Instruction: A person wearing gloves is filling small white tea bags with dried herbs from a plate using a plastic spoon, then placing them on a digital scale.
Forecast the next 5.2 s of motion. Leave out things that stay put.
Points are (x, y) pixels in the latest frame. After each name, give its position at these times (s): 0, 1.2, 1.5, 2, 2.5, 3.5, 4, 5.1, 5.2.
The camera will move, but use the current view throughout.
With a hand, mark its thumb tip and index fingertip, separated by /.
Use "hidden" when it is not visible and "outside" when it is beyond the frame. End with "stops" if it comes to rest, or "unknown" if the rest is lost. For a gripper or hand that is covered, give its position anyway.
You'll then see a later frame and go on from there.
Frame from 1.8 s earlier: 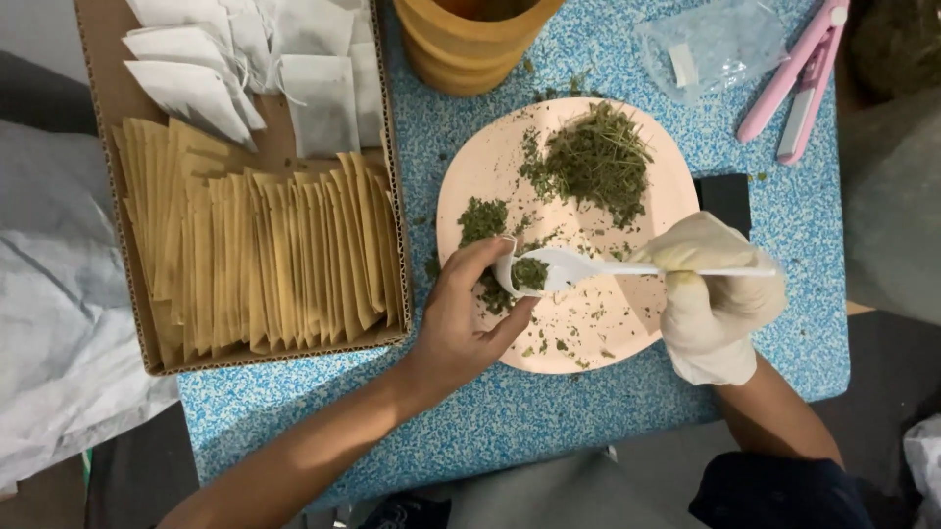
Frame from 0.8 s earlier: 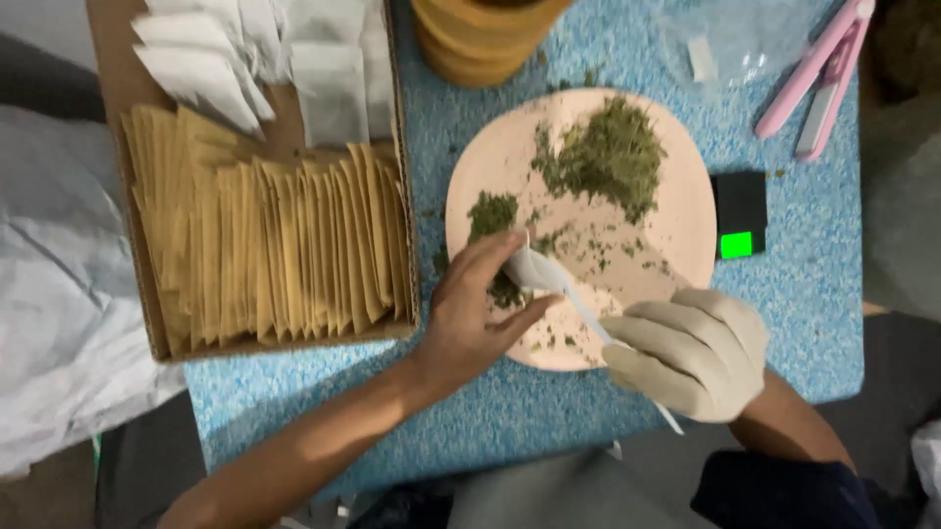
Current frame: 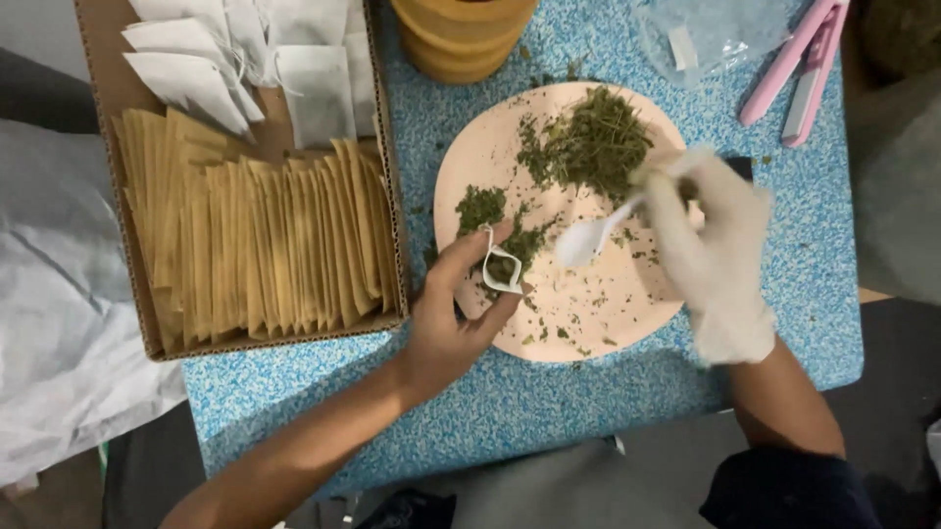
white plastic spoon: (617, 216) (602, 194) (599, 199) (615, 191) (609, 202) (615, 264) (590, 301) (595, 172) (587, 174)
small white drawstring tea bag: (498, 273) (504, 270) (502, 265) (503, 260) (504, 262) (505, 259) (504, 256) (511, 288) (505, 291)
left hand: (522, 292)/(488, 229) (530, 285)/(491, 224) (525, 280)/(489, 218) (526, 285)/(486, 215) (526, 282)/(488, 215) (525, 287)/(507, 216) (536, 283)/(495, 214) (528, 294)/(507, 247) (526, 294)/(503, 246)
right hand: (659, 175)/(640, 191) (625, 161)/(613, 169) (624, 168)/(618, 176) (651, 155)/(634, 173) (643, 163)/(628, 179) (679, 288)/(660, 276) (618, 337)/(614, 324) (613, 187)/(610, 179) (604, 169)/(601, 168)

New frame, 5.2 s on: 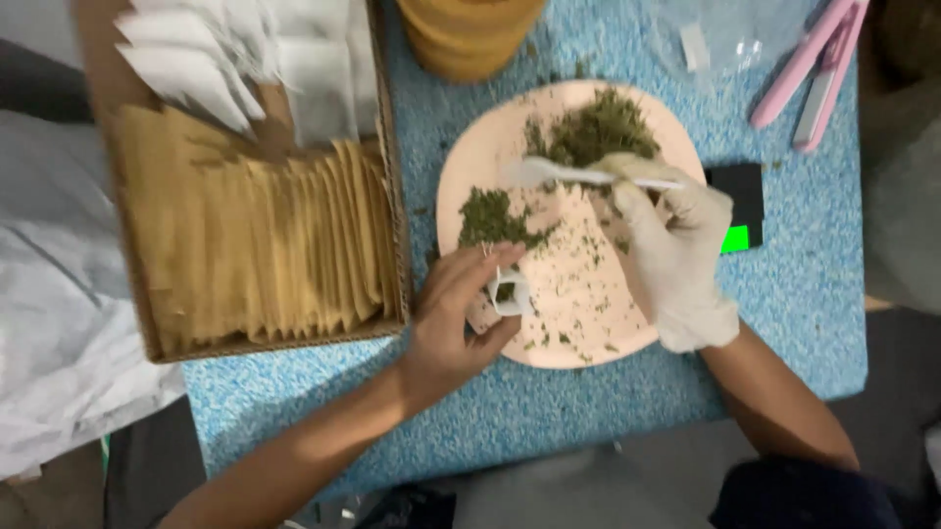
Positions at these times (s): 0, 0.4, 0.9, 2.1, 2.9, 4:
white plastic spoon: (591, 176) (579, 181) (570, 197) (590, 193) (622, 208) (625, 245)
small white drawstring tea bag: (506, 295) (504, 287) (505, 286) (501, 277) (510, 262) (512, 263)
left hand: (526, 297)/(504, 250) (516, 293)/(500, 244) (514, 293)/(501, 242) (514, 290)/(500, 240) (523, 283)/(497, 219) (545, 287)/(503, 221)
right hand: (608, 171)/(605, 171) (598, 171)/(590, 165) (591, 185)/(583, 180) (616, 167)/(599, 183) (660, 173)/(641, 185) (662, 233)/(641, 239)

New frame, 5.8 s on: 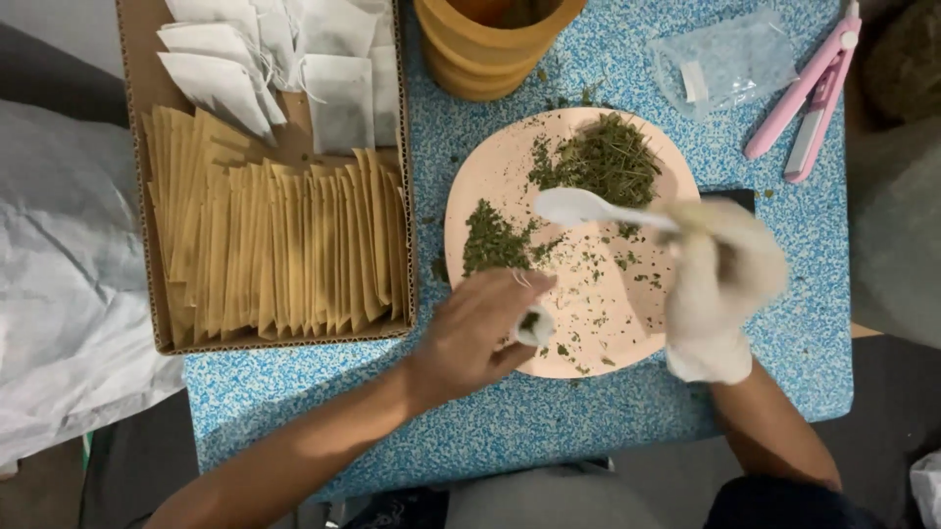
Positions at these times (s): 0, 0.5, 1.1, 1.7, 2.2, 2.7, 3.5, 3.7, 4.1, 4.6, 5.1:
white plastic spoon: (632, 215) (566, 166) (560, 228) (612, 227) (583, 235) (581, 244) (583, 244) (585, 241) (625, 224) (638, 243) (628, 273)
small white drawstring tea bag: (531, 325) (544, 342) (524, 321) (505, 307) (510, 304) (507, 311) (508, 304) (509, 296) (511, 287) stops
left hand: (538, 344)/(549, 282) (551, 357)/(560, 308) (540, 348)/(538, 288) (525, 314)/(511, 264) (525, 317)/(516, 268) (528, 321)/(516, 273) (524, 311)/(510, 268) (527, 310)/(514, 263) (531, 305)/(508, 243) (534, 310)/(523, 238) (538, 310)/(527, 245)
right hand: (699, 216)/(677, 217) (601, 171)/(590, 156) (586, 214)/(584, 219) (635, 196)/(621, 207) (599, 213)/(588, 217) (597, 221)/(589, 230) (598, 220)/(588, 234) (603, 217)/(594, 229) (663, 193)/(634, 205) (693, 223)/(664, 216) (680, 280)/(659, 269)

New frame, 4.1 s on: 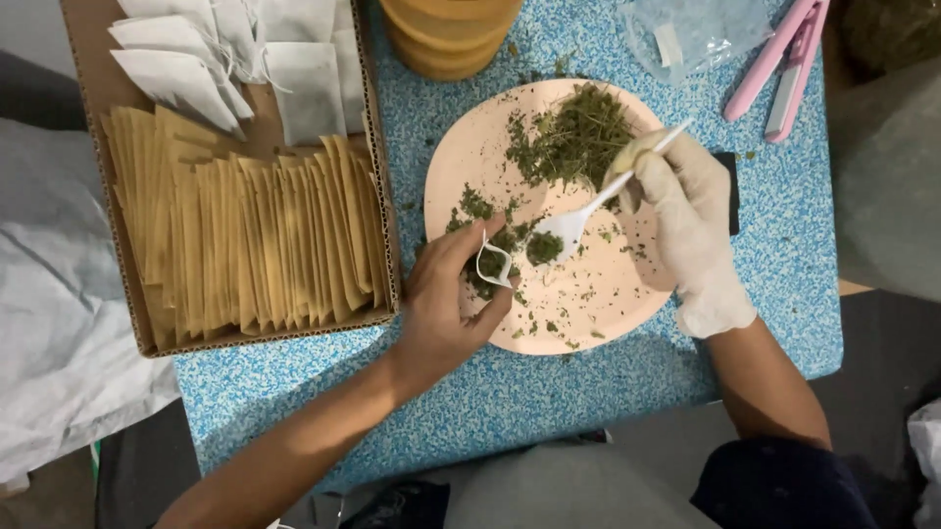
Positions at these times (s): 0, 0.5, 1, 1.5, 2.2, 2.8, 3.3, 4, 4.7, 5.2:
white plastic spoon: (603, 195) (615, 213) (606, 243) (589, 268) (557, 321) (626, 243) (565, 197) (589, 200) (562, 219) (619, 209)
small white drawstring tea bag: (493, 267) (500, 266) (499, 263) (498, 267) (494, 267) (491, 277) (485, 279) (491, 311) (486, 286) (489, 276)
left hand: (515, 284)/(485, 223) (518, 290)/(502, 218) (523, 289)/(507, 225) (531, 290)/(513, 224) (527, 288)/(496, 227) (519, 288)/(506, 227) (512, 288)/(479, 229) (520, 312)/(494, 255) (519, 293)/(475, 224) (522, 294)/(495, 218)
right hand: (638, 161)/(611, 176) (667, 187)/(640, 184) (657, 245)/(637, 237) (619, 275)/(612, 268) (574, 371)/(566, 353) (643, 262)/(623, 273) (583, 177)/(568, 180) (618, 163)/(605, 173) (584, 190)/(570, 198) (667, 179)/(634, 182)

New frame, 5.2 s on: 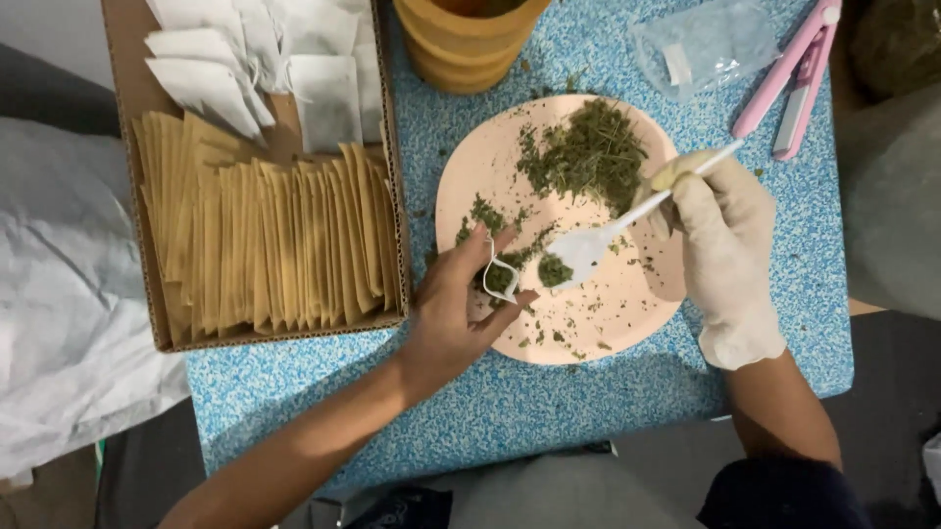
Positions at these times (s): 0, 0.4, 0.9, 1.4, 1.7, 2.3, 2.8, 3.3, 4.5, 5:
white plastic spoon: (629, 217) (605, 253) (584, 312) (597, 193) (576, 203) (570, 185) (546, 216) (571, 210) (590, 268) (599, 277)
small white drawstring tea bag: (498, 281) (499, 277) (503, 275) (539, 346) (489, 292) (527, 313) (542, 347) (558, 385) hidden (475, 328)
left hand: (531, 299)/(506, 223) (533, 297)/(514, 225) (530, 294)/(511, 229) (559, 334)/(562, 312) (512, 316)/(516, 252) (540, 340)/(550, 274) (547, 374)/(589, 369) (570, 402)/(597, 399) (538, 414)/(563, 398) (491, 327)/(481, 303)
right hand: (678, 189)/(645, 192) (658, 246)/(630, 240) (614, 330)/(606, 332) (642, 185)/(619, 185) (603, 194)/(593, 190) (599, 187)/(591, 178) (573, 201)/(562, 196) (590, 211)/(571, 210) (610, 254)/(597, 259) (617, 249)/(601, 249)

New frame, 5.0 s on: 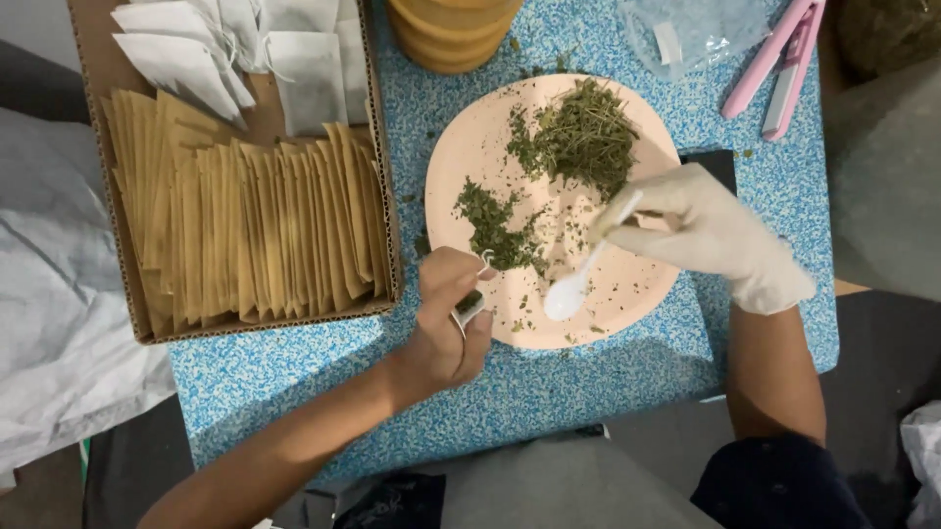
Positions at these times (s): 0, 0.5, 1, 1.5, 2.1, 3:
white plastic spoon: (593, 257) (579, 204) (569, 191) (621, 197) (604, 234) (614, 218)
small white drawstring tea bag: (469, 310) (473, 272) (483, 270) (494, 273) stops
left hand: (485, 310)/(475, 285) (493, 275)/(485, 232) (506, 283)/(491, 218) (530, 301)/(505, 224) (530, 298)/(511, 220) (532, 296)/(498, 212)
right hand: (610, 229)/(594, 230) (596, 172)/(590, 180) (591, 171)/(578, 171) (661, 155)/(638, 158) (663, 226)/(641, 215) (685, 223)/(653, 233)

